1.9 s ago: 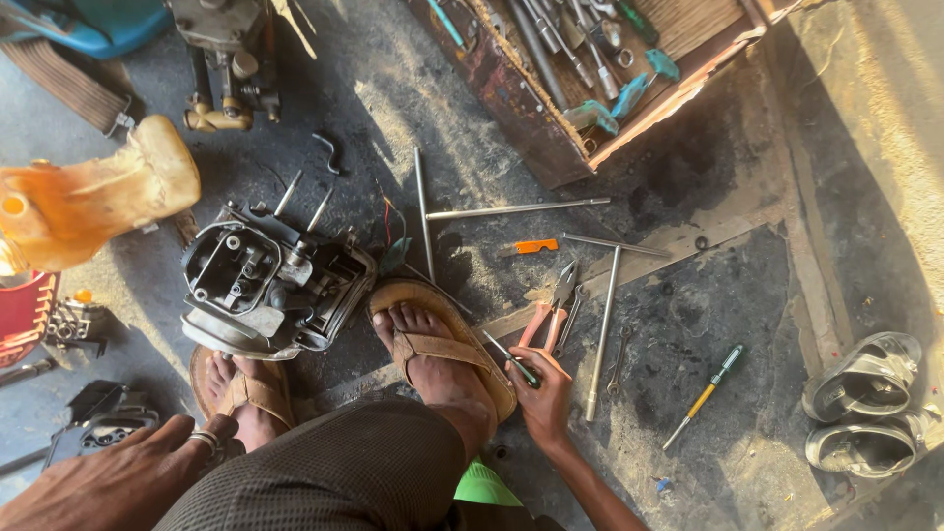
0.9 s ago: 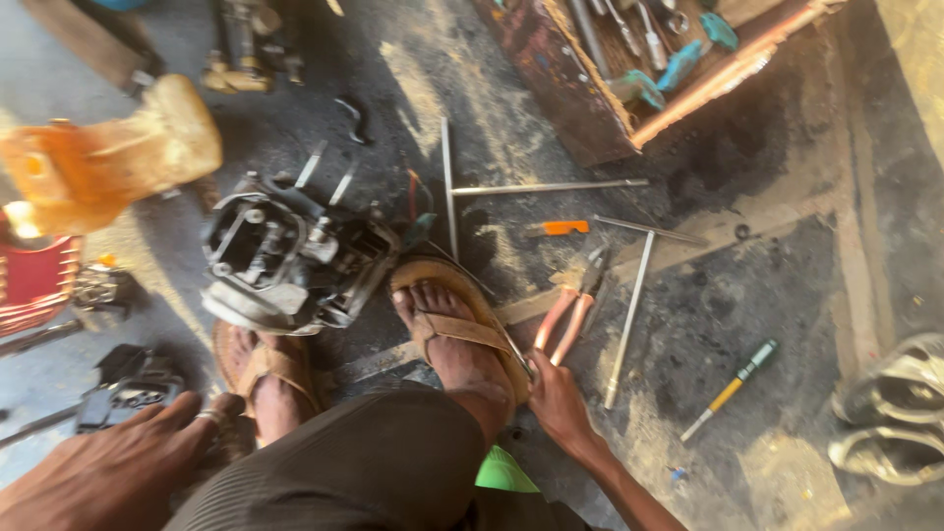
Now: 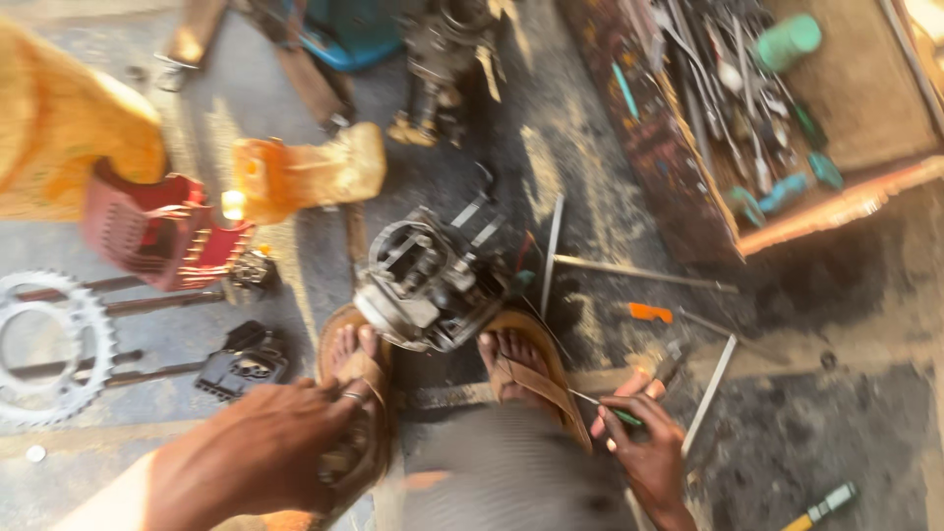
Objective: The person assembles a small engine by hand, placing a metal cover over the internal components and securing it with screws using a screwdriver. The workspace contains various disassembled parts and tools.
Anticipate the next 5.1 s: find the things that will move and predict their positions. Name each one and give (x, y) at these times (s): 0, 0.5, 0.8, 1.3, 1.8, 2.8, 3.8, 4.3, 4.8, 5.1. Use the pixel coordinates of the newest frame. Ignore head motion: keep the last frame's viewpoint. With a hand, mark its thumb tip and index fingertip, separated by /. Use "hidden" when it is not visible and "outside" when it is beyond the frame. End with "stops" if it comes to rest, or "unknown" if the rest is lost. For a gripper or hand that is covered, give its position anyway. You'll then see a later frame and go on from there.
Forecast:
small green-handled screwdriver: (617, 413) (543, 271) (466, 269) (457, 238) (459, 251) (300, 183) (360, 201) (357, 200) (319, 172) (456, 178)
silver metal engine cover: (351, 450) (331, 455) (327, 452) (323, 449) (320, 451) (314, 479) (311, 480) (311, 477) (323, 471) (320, 484)
left hand: (323, 496)/(340, 420) (293, 497)/(310, 444) (290, 492)/(307, 444) (298, 490)/(316, 438) (304, 489)/(322, 435) (279, 489)/(296, 428) (286, 485)/(302, 438) (295, 496)/(308, 437) (291, 490)/(315, 434) (295, 482)/(320, 434)
right hand: (607, 418)/(609, 406) (587, 292)/(577, 281) (500, 302)/(498, 287) (502, 273)/(500, 272) (515, 294)/(519, 282) (442, 208)/(442, 194) (461, 216)/(456, 215) (464, 214)/(455, 210) (507, 194)/(519, 186) (582, 200)/(593, 201)

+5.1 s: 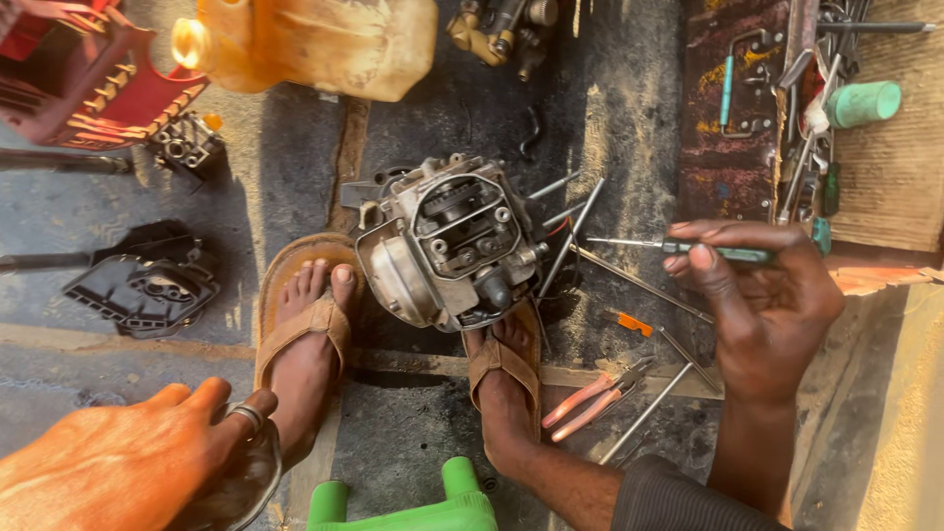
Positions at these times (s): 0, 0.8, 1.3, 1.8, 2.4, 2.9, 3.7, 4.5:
small green-handled screwdriver: (701, 249) (664, 225) (609, 234) stops
silver metal engine cover: (240, 478) (274, 452) (303, 332) (471, 253) (477, 229) (479, 229) (476, 228) (474, 211)
left hand: (205, 477)/(242, 408) (222, 510)/(288, 365) (311, 434)/(327, 250) (396, 321)/(497, 177) (438, 312)/(463, 139) (457, 289)/(440, 172) (467, 299)/(430, 164) (493, 300)/(426, 183)
right hand: (705, 242)/(716, 246) (670, 218)/(674, 219) (649, 235)/(667, 220) (670, 317)/(649, 267) (543, 260)/(515, 174) (537, 294)/(489, 176) (546, 298)/(491, 172) (483, 321)/(455, 135)

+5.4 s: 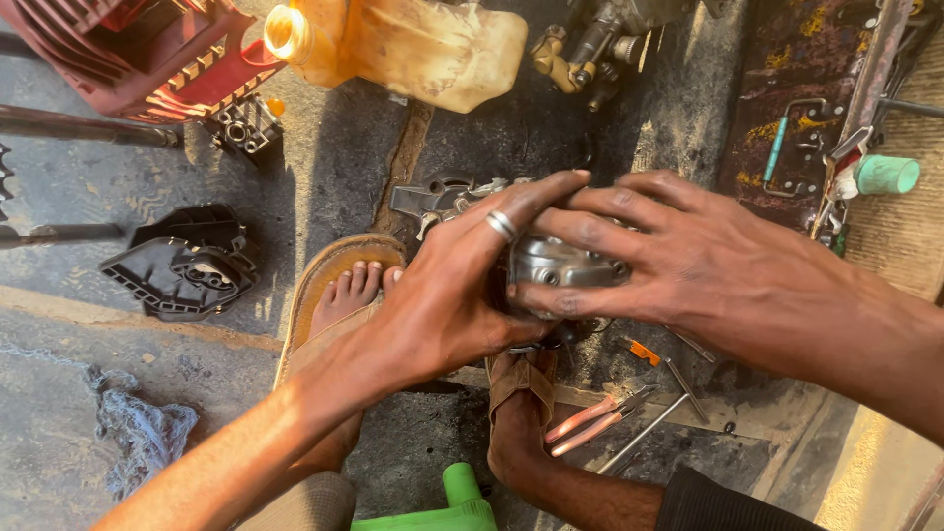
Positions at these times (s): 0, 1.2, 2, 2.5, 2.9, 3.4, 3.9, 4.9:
silver metal engine cover: (563, 263) (559, 272) (554, 265) (478, 276) (509, 249) (512, 239) (513, 236) (513, 245)
black ribbed plastic plate: (180, 274) (180, 274) (180, 274) (180, 274) (180, 274) (188, 275) (207, 351) (185, 377)
left hand: (561, 332)/(571, 171) (542, 340)/(545, 220) (535, 329)/(531, 226) (522, 312)/(503, 213) (306, 282)/(288, 228) (246, 308)/(175, 232) (257, 363)/(231, 311) (214, 265)/(223, 276)
right hand: (645, 277)/(532, 298) (607, 320)/(565, 230) (602, 268)/(592, 138) (425, 251)/(420, 177) (445, 253)/(453, 205) (448, 250)/(455, 196) (449, 249)/(458, 204) (452, 255)/(465, 213)

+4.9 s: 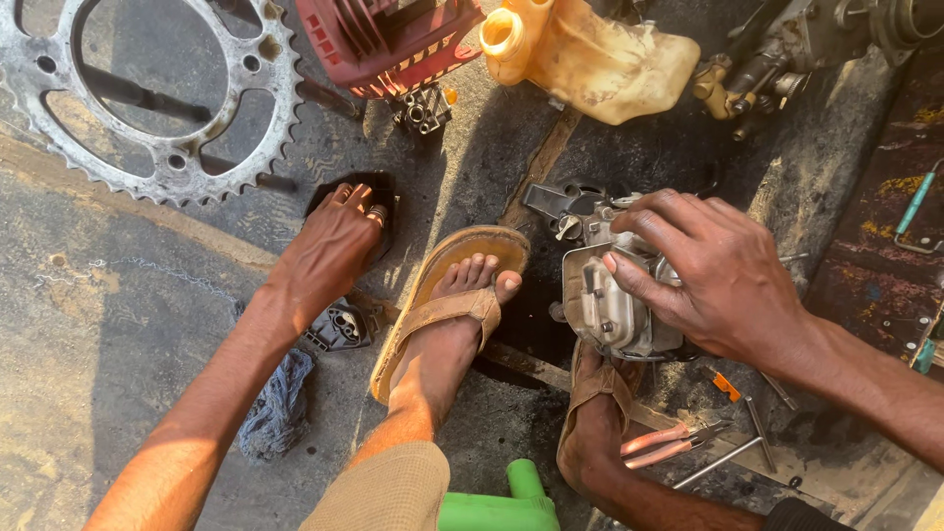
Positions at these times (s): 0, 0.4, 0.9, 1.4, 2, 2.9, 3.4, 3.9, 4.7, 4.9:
silver metal engine cover: (668, 271) (670, 270) (693, 315) stops
small metal bolt: hidden hidden (610, 246) (802, 324) (747, 325) (724, 316) (720, 319) (720, 319) (721, 320) (730, 319)
small metal bolt: hidden hidden (595, 242) (736, 317) (708, 350) hidden hidden hidden (688, 347) (686, 345)
left hand: (339, 231)/(342, 242) (369, 234)/(373, 226) (583, 261)/(592, 236) (723, 332)/(730, 305) (679, 361)/(700, 329) (653, 359)/(690, 348) (673, 358)/(735, 344) (666, 360)/(736, 347) (680, 354)/(698, 329) (655, 353)/(699, 344)
right hand: (611, 269)/(625, 232) (614, 267)/(628, 234) (610, 295)/(603, 238) (809, 341)/(813, 317) (760, 353)/(755, 327) (777, 368)/(737, 329) (771, 362)/(732, 323) (722, 339)/(731, 320) (742, 358)/(745, 315) (769, 353)/(741, 321)

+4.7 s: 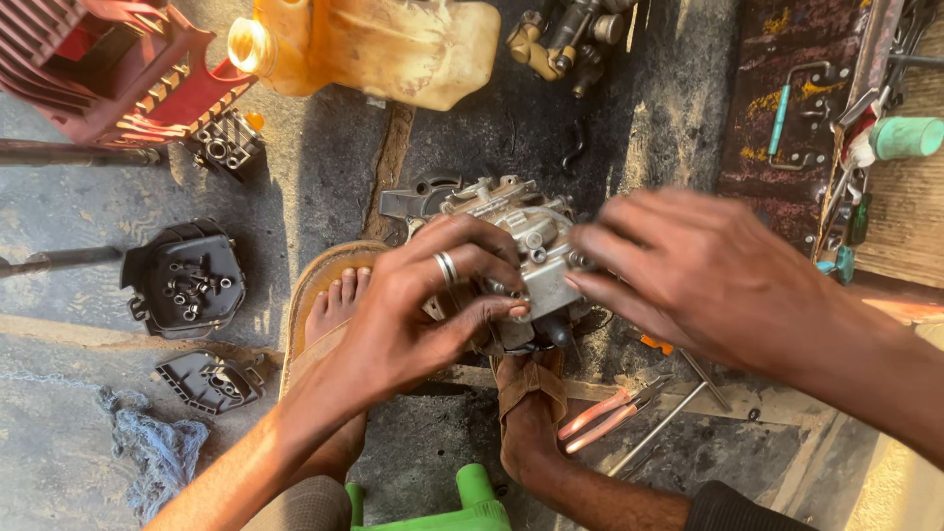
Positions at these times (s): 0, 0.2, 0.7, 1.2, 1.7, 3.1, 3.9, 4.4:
left hand: (518, 308)/(524, 279) (497, 313)/(530, 294) (516, 329)/(530, 285) (516, 322)/(527, 274) (511, 311)/(528, 279) (482, 291)/(519, 288) (498, 315)/(521, 281) (496, 288)/(529, 284)
right hand: (601, 293)/(599, 248) (625, 281)/(590, 255) (620, 285)/(596, 254) (612, 298)/(595, 264) (594, 267)/(603, 249) (575, 266)/(608, 268) (555, 239)/(590, 236) (681, 189)/(679, 196)

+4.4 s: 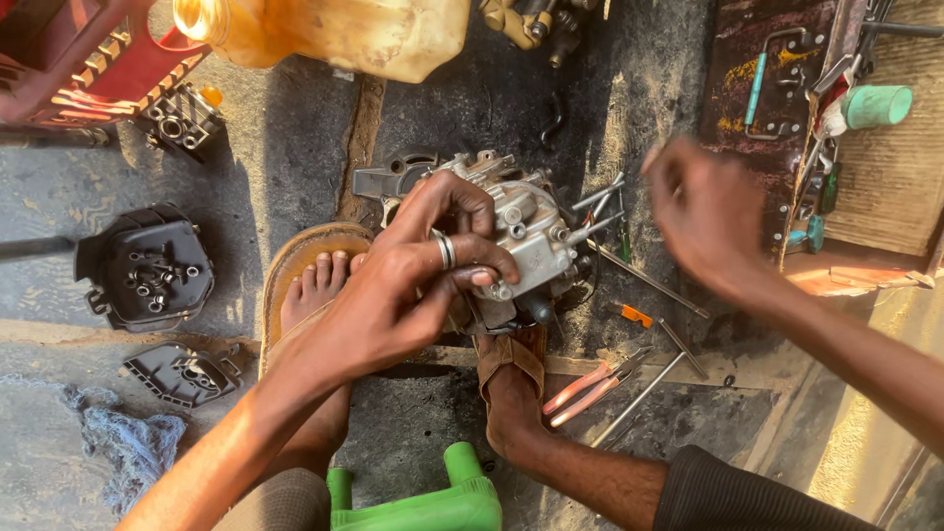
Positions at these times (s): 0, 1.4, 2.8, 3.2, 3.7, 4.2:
teal-handled T-wrench: hidden (673, 263) (801, 299) (751, 268) (761, 274) (735, 300)
left hand: (478, 279)/(512, 274) (504, 292)/(499, 267) (544, 254)/(631, 255) (615, 251)/(645, 254) (633, 302)/(693, 272) (585, 265)/(657, 271)
right hand: (657, 167)/(655, 174) (655, 258)/(666, 235) (749, 290)/(738, 184) (751, 305)/(736, 212) (751, 322)/(746, 240) (746, 315)/(765, 267)

